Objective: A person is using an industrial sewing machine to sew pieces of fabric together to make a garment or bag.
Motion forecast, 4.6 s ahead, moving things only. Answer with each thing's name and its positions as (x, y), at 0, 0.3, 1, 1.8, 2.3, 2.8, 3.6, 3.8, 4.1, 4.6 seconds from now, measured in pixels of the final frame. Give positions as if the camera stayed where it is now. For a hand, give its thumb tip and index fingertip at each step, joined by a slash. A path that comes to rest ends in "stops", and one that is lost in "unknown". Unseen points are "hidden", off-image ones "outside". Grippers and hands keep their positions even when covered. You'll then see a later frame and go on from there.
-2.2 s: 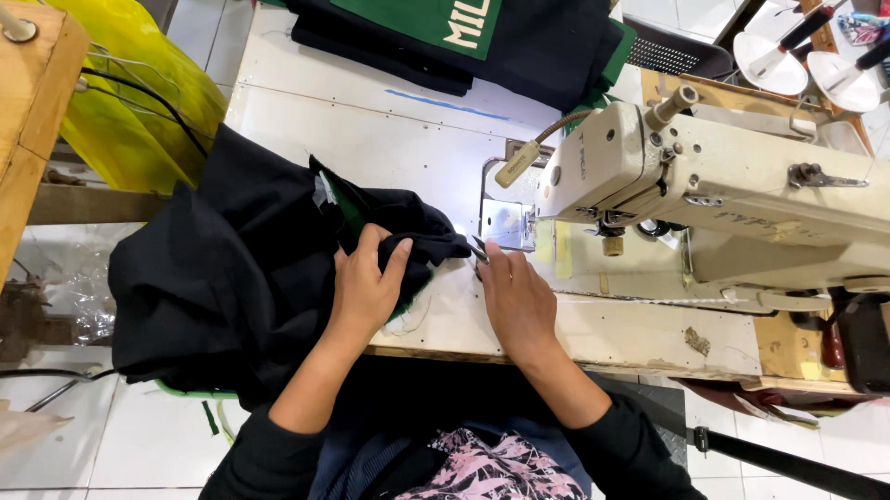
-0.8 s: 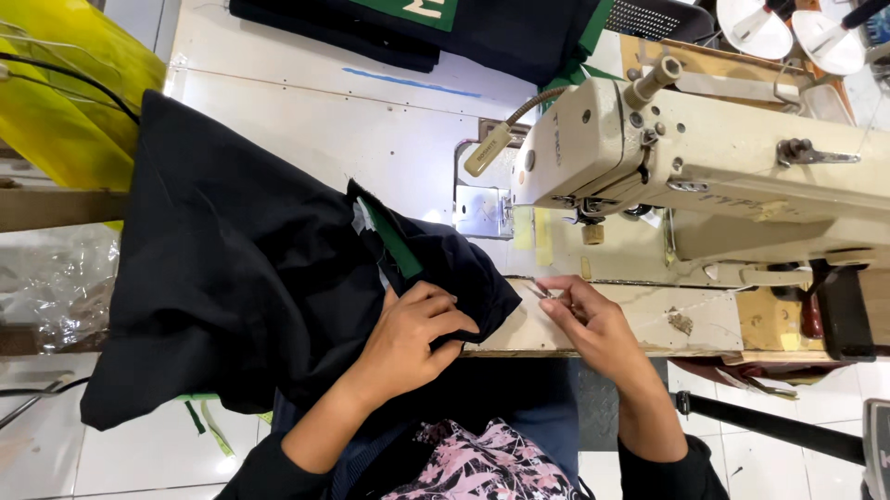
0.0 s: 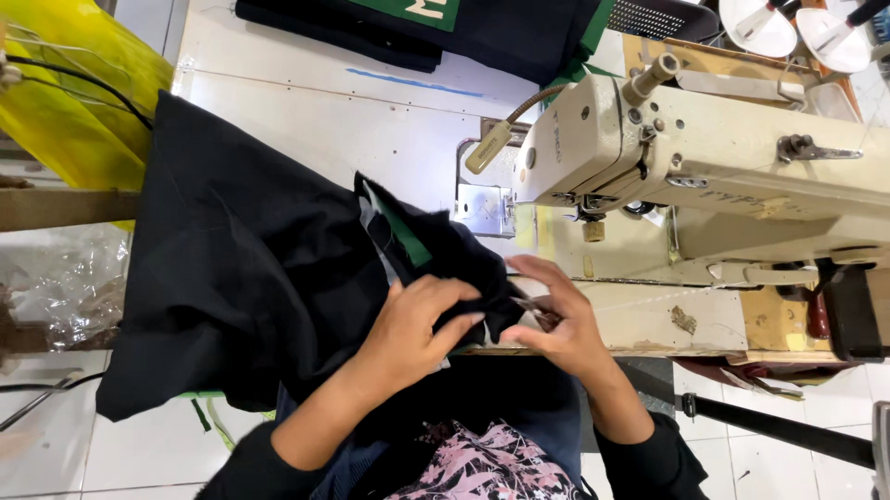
black garment piece with green panel: (278, 278) (286, 260) (274, 286) (272, 313) (285, 303) (222, 300) (262, 279) (257, 283) stops
metal thread snips on a string: (533, 308) (585, 283) (651, 292) (651, 292) (651, 292) (651, 292) (634, 261) (518, 287) (444, 282) (463, 271)
left hand: (475, 320)/(481, 300) (475, 188)/(480, 150) (349, 316)/(361, 295) (170, 278)/(187, 222) (114, 295)/(138, 296) unknown
right hand: (500, 333)/(514, 264) (580, 277)/(585, 263) (428, 266)/(436, 218) (454, 303)/(438, 279) (488, 285)/(503, 252) (402, 315)/(375, 292) (639, 287)/(634, 258) (520, 302)/(521, 274) (454, 297)/(453, 272) (483, 289)/(484, 261)

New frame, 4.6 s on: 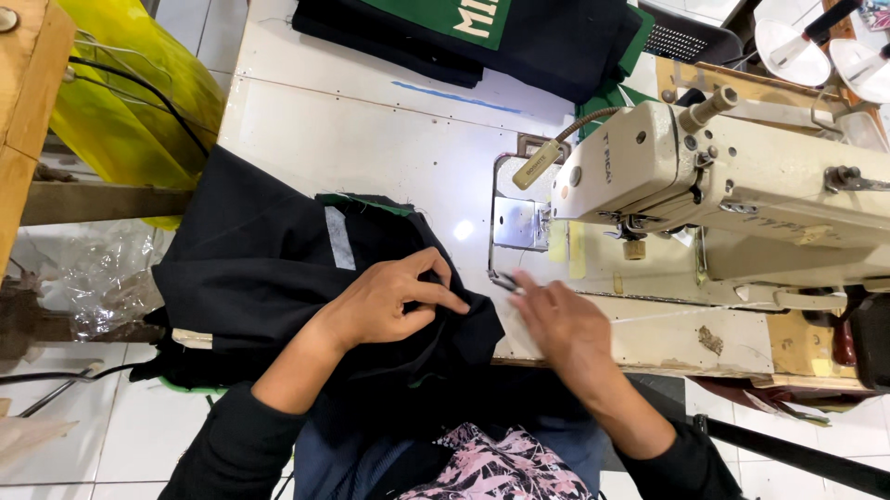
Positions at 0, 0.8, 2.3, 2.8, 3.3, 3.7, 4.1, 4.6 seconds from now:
black garment piece with green panel: (306, 285) (103, 363) (213, 363) (352, 326) (302, 388) outside (408, 262) (395, 228)
metal thread snips on a string: (508, 282) (645, 302) stops
right hand: (519, 300)/(522, 272) (301, 344)/(285, 330) (522, 129)/(528, 109) (461, 159)/(459, 105) (484, 348)/(478, 341) (702, 425)/(676, 348) (629, 472)/(585, 448) (353, 402)/(320, 388)

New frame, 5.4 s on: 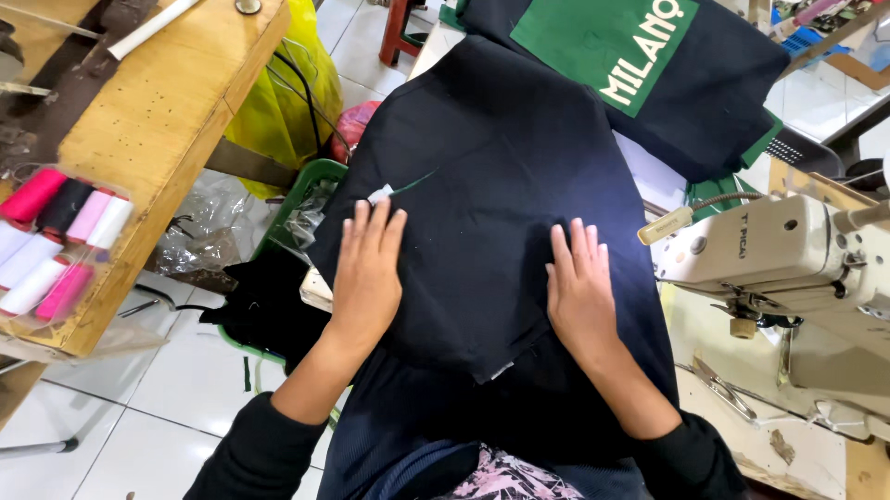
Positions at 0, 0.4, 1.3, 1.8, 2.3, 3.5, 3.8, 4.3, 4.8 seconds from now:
black garment piece with green panel: (480, 222) (495, 223) (481, 227) (472, 227) (481, 236) (476, 230) (480, 234) (487, 239) (477, 234)
metal thread snips on a string: (723, 390) (723, 390) (723, 390) (723, 390) (723, 390) (723, 390) (723, 390) (711, 377) (721, 371)
left hand: (390, 249)/(402, 211) (482, 263)/(486, 221) (492, 268)/(505, 241) (508, 300)/(539, 292) (509, 233)/(520, 242) (532, 290)/(555, 265) (526, 287)/(562, 241) (533, 276)/(533, 271) (545, 280)/(562, 263)
right hand: (552, 266)/(557, 227) (587, 285)/(562, 249) (578, 321)/(590, 281) (593, 276)/(596, 253) (575, 306)/(585, 262) (594, 272)/(571, 264) (544, 321)/(515, 295) (731, 406)/(723, 378) (733, 393)/(730, 368)

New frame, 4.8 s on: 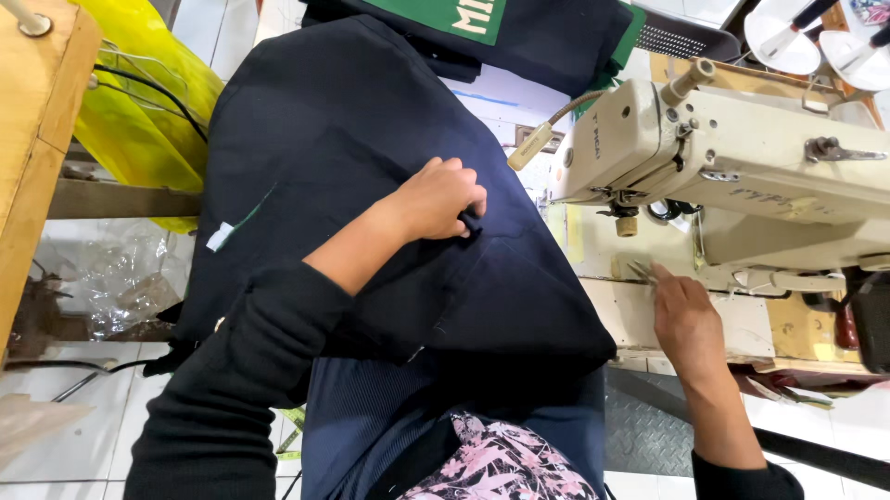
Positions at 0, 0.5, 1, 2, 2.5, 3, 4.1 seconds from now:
black garment piece with green panel: (382, 208) (387, 202) (391, 217) (374, 211) (376, 221) (335, 253) (380, 230)
metal thread snips on a string: (645, 274) (601, 279) (462, 249) (474, 326) (700, 286) stops
left hand: (463, 235)/(474, 213) (461, 227)/(464, 222) (445, 226)/(455, 222) (466, 238)/(485, 197) (439, 254)/(442, 190) (302, 204)/(263, 149) (393, 258)/(404, 207)
right hand: (662, 290)/(654, 268) (590, 295)/(584, 288) (471, 254)/(454, 258) (469, 331)/(464, 318) (663, 301)/(695, 274) (451, 207)/(446, 208) (475, 300)/(483, 249)

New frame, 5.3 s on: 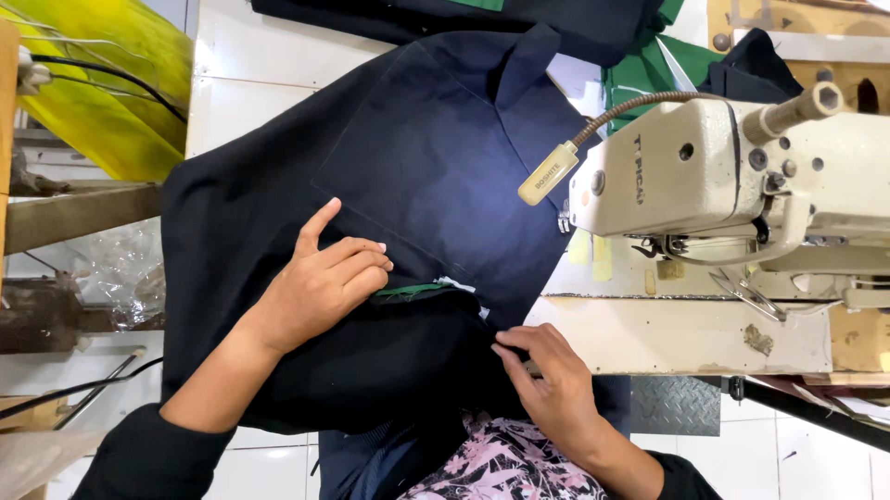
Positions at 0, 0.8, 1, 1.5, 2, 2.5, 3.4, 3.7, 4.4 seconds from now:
black garment piece with green panel: (369, 236) (363, 246) (362, 247) (360, 245) (357, 247) (353, 257) stops
large black-handled scissors: hidden hidden hidden hidden hidden hidden (599, 367) (585, 370) (567, 367)
left hand: (382, 260)/(374, 282) (378, 275)/(385, 263) (370, 273)/(374, 259) (374, 263)/(362, 226) (427, 323)/(425, 269) (454, 338)/(452, 286) (453, 352)/(438, 324) (453, 351)/(437, 322) (453, 350)/(441, 316)
right hand: (497, 350)/(499, 338) (459, 310)/(463, 302) (456, 323)/(453, 320) (469, 307)/(481, 264) (513, 312)/(514, 272) (696, 200)/(698, 202) (616, 435)/(646, 393) (601, 440)/(628, 397) (589, 417)/(609, 399)

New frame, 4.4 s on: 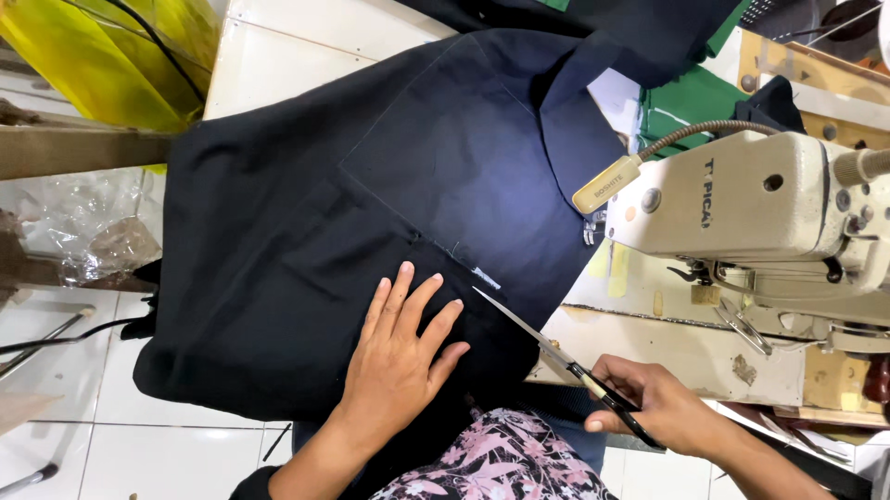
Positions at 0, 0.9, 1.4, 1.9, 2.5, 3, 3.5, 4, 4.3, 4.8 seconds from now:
large black-handled scissors: (577, 371) (578, 368) (577, 367) (578, 367) (558, 352) (562, 353) (560, 348) (565, 348) (555, 346) (544, 339)
left hand: (466, 342)/(459, 305) (467, 342)/(451, 306) (468, 342)/(452, 307) (468, 342)/(450, 309) (467, 342)/(447, 306) (467, 343)/(445, 306) (465, 341)/(441, 307) (439, 315)/(433, 285) stops
right hand: (583, 422)/(602, 406) (585, 423)/(617, 405) (582, 420)/(617, 403) (587, 438)/(618, 403) (561, 410)/(597, 384) (567, 407)/(608, 388) (564, 410)/(602, 379) (570, 414)/(612, 379) (565, 409)/(597, 375) (546, 395)/(582, 368)

